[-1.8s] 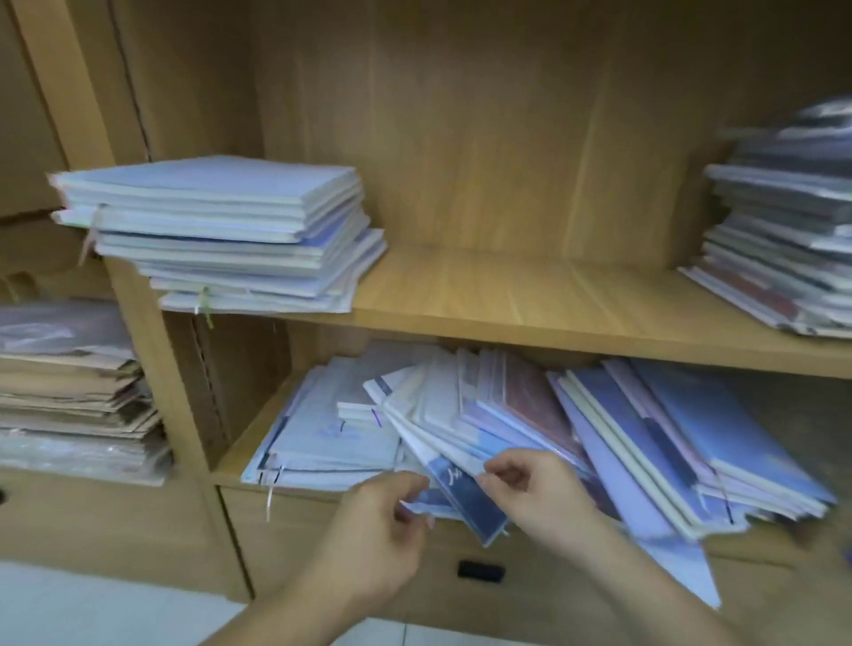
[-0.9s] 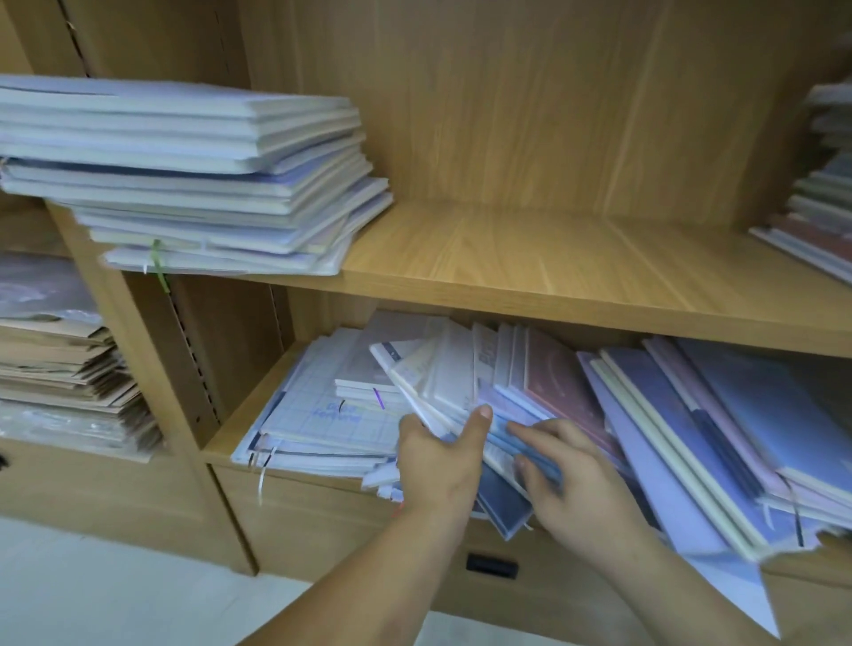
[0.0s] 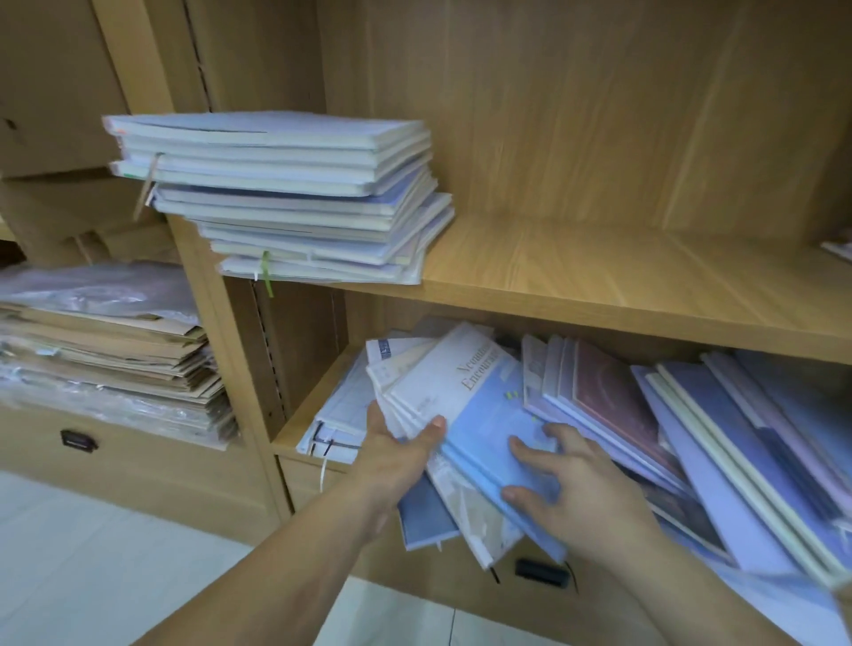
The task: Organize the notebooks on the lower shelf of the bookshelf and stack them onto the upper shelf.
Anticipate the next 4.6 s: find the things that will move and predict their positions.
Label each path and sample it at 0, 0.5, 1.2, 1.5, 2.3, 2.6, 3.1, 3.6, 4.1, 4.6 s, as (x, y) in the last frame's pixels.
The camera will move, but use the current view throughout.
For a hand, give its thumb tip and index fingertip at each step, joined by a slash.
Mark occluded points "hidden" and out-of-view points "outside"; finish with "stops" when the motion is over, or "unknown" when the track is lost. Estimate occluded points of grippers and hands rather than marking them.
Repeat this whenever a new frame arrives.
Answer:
bunch of notebooks with sky-blue cloud cover: (473, 433) (463, 422) (476, 412) (483, 414) (468, 418) (463, 422) (436, 450) (429, 455) (448, 202) (381, 172)
left hand: (442, 418)/(413, 404) (428, 466)/(403, 450) (441, 451)/(417, 430) (479, 469)/(409, 437) (426, 433)/(382, 408) (414, 456)/(373, 409) (368, 489)/(351, 439) outside/(144, 534) (5, 28)/(48, 3) outside
right hand: (506, 477)/(509, 429) (487, 493)/(502, 413) (462, 487)/(466, 465) (527, 463)/(553, 437) (497, 457)/(533, 423) (479, 471)/(535, 418) (482, 474)/(501, 424) outside/(547, 557) (555, 35)/outside outside/(437, 26)

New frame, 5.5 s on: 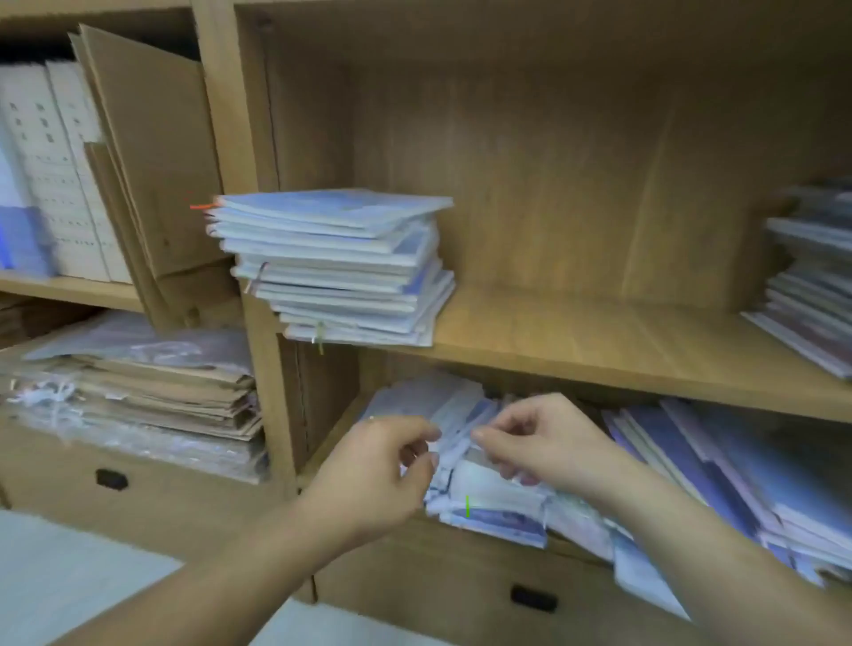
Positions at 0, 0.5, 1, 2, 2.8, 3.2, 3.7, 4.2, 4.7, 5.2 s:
bunch of notebooks with plain blue cover and pink sticker: (759, 480) (759, 480) (772, 474) (670, 473) (677, 496) (589, 453) (621, 471) (651, 486) (643, 488) (587, 456)
left hand: (432, 453)/(440, 436) (582, 509)/(578, 486) (661, 540)/(690, 523) (657, 500)/(654, 509) (641, 500)/(630, 476) (567, 473)/(561, 448) (608, 507)/(581, 464) (573, 488)/(573, 506) (631, 533)/(585, 492) (578, 465)/(563, 457)
right hand: (474, 431)/(491, 455) (610, 478)/(616, 488) (746, 537)/(746, 496) (653, 560)/(655, 522) (754, 554)/(790, 546) (696, 488)/(715, 456) (675, 492)/(704, 499) (700, 521)/(726, 490) (689, 521)/(690, 487) (679, 478)/(670, 481)

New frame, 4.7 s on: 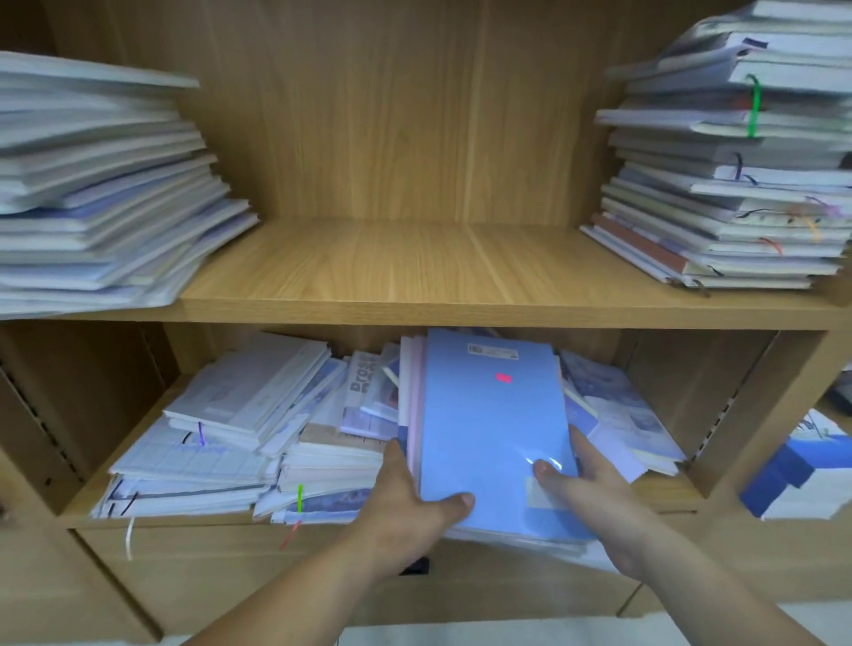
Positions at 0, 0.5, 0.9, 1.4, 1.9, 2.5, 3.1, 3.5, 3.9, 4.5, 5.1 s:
bunch of notebooks with plain blue cover and pink sticker: (493, 433) (423, 412) (372, 430) (378, 424) (388, 418) (392, 427) (375, 459) (301, 499) (249, 244) (229, 86) (2, 50)
bunch of notebooks with purple calligraphy cover: (586, 426) (586, 426) (586, 426) (586, 426) (515, 400) (543, 424) stops
left hand: (473, 492)/(431, 452) (406, 429)/(394, 421) (318, 471)/(309, 432) (318, 476)/(314, 420) (329, 452)/(302, 400) (335, 453)/(306, 404) (248, 552)/(252, 471) outside unknown
right hand: (536, 459)/(537, 422) (518, 421)/(515, 421) (433, 462)/(424, 430) (436, 431)/(425, 423) (503, 466)/(500, 418) (466, 420)/(452, 431) (432, 502)/(435, 414) outside/(285, 494) unknown

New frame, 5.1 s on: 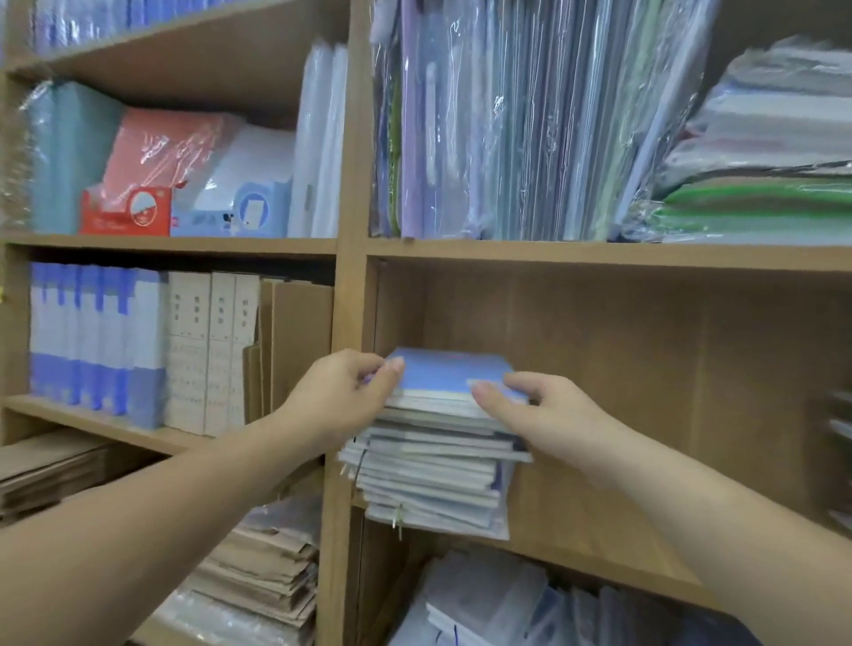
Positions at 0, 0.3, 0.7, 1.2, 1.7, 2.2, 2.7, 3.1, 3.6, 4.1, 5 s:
bunch of notebooks with plain blue cover and pink sticker: (446, 381) (441, 382) (416, 378) stops
bunch of notebooks with purple calligraphy cover: (712, 630) (712, 630) (712, 630) (712, 630) outside outside outside outside outside outside outside
left hand: (397, 364)/(396, 383) (399, 385)/(393, 367) (435, 479)/(441, 445) outside outside outside outside outside outside outside outside
right hand: (475, 386)/(501, 371) (462, 405)/(489, 370) (506, 458)/(516, 431) outside outside outside outside outside outside outside outside

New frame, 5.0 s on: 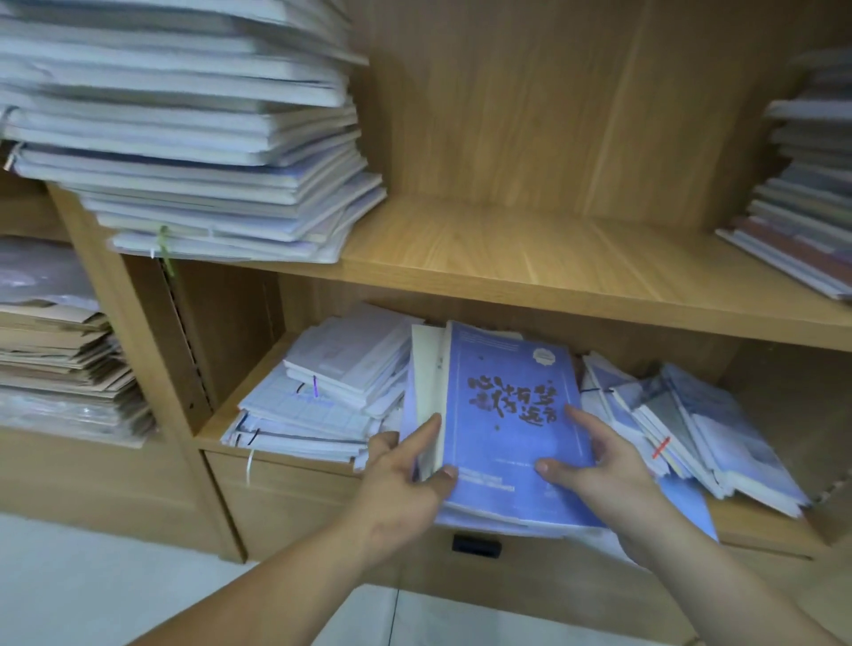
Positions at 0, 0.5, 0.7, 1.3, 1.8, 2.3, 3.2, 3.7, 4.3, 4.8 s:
bunch of notebooks with purple calligraphy cover: (506, 426) (498, 437) (497, 439) (501, 432) (495, 432) (483, 529) (467, 248) (446, 228) (441, 241) (441, 241)
bunch of notebooks with dark red cover: (558, 387) (558, 387) (558, 387) (558, 387) (558, 387) (558, 387) (558, 387) (558, 387) (558, 387) (525, 366)
left hand: (453, 461)/(441, 416) (405, 468)/(420, 423) (418, 466)/(431, 435) (467, 461)/(444, 399) (444, 469)/(411, 394) (376, 570)/(371, 449) (402, 338)/(387, 263) (387, 285)/(372, 239) (447, 456)/(443, 429) (458, 389)/(445, 379)
right hand: (531, 459)/(561, 400) (524, 477)/(543, 414) (520, 475)/(543, 415) (521, 473)/(537, 420) (522, 465)/(555, 406) (549, 570)/(543, 488) (507, 367)/(532, 271) (484, 283)/(509, 240) (530, 434)/(535, 434) (516, 422)/(525, 399)

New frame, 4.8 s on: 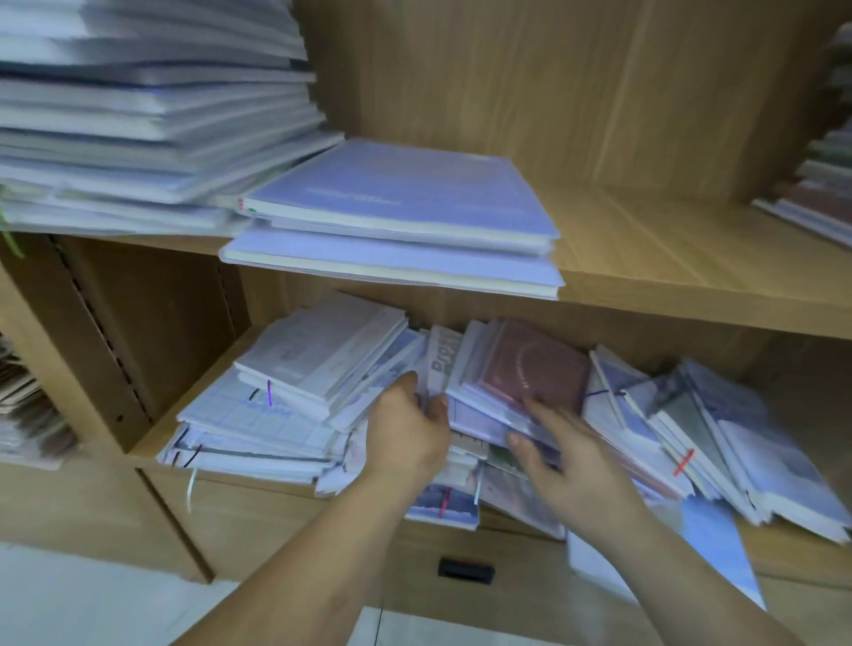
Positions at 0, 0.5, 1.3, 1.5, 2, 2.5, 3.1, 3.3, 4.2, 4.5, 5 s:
bunch of notebooks with dark red cover: (522, 380) (513, 423) (430, 440) (447, 430) (446, 426) (479, 427) (405, 439) (393, 446) (432, 406) (414, 407) (302, 400)
left hand: (441, 395)/(426, 382) (459, 432)/(413, 401) (389, 414)/(373, 417) (474, 494)/(469, 488) (418, 408)/(410, 420) (444, 444)/(435, 463) (447, 488)/(444, 501) (414, 452)/(412, 458) (464, 451)/(366, 410) (444, 454)/(349, 408) (341, 435)/(299, 384)
right hand: (511, 436)/(522, 406) (496, 442)/(505, 418) (463, 459)/(461, 409) (495, 458)/(494, 427) (521, 459)/(492, 421) (531, 472)/(533, 445) (488, 472)/(489, 436) (434, 493)/(432, 445) (466, 444)/(508, 389) (493, 419)/(510, 387) (439, 417)/(439, 387)

